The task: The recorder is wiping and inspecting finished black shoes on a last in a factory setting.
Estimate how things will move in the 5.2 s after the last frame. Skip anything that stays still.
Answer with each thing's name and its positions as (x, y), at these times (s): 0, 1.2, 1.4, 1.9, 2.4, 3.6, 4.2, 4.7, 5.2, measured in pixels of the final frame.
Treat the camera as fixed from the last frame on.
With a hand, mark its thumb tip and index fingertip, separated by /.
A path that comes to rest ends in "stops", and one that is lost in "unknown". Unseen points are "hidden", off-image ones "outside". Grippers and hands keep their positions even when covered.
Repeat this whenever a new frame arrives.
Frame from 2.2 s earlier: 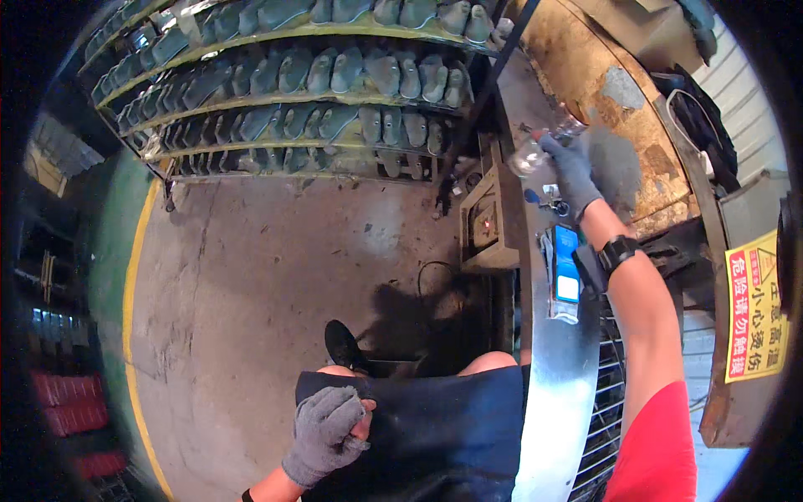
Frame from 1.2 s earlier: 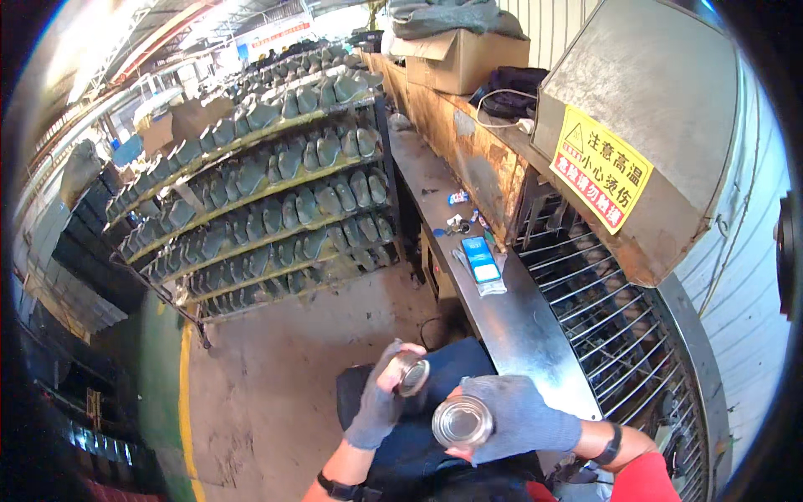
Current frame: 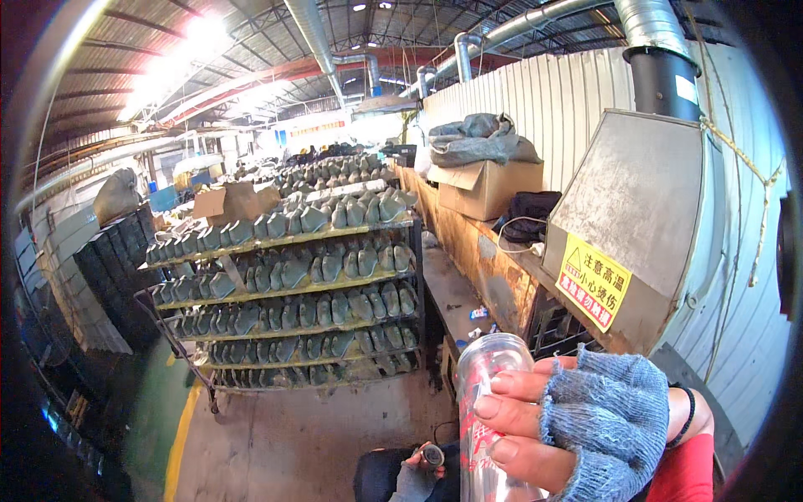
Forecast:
clear water bottle: (494, 420) (518, 422) (515, 462) (463, 457) (463, 342) (465, 310) stops
round brown bottle lid with metal rim: (430, 457) (428, 457) (425, 457) (436, 433) (468, 315) (467, 285) stops
left hand: (414, 449)/(423, 441) (408, 449)/(428, 448) (403, 446)/(427, 442) (468, 457)/(451, 413) (447, 467)/(444, 455) (458, 466)/(457, 457) (463, 474)/(461, 466) (464, 476)/(461, 468) (476, 490)/(467, 488)
right hand: (513, 468)/(501, 448) (531, 453)/(518, 423) (513, 491)/(495, 435) (458, 476)/(461, 443) (460, 340)/(465, 333) (515, 428)/(530, 397) (493, 401)/(507, 377) (510, 408)/(525, 384) (518, 424)/(528, 402)

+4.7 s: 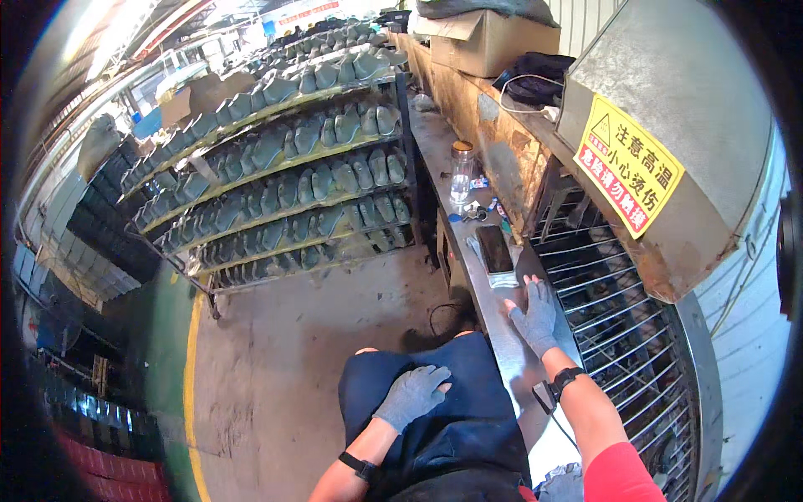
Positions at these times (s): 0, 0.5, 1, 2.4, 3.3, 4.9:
left hand: (448, 386)/(445, 376) (461, 404)/(452, 400) (468, 393)/(452, 401) stops
right hand: (508, 305)/(527, 277) (515, 326)/(529, 300) (519, 331)/(529, 297) (524, 328)/(530, 300) stops

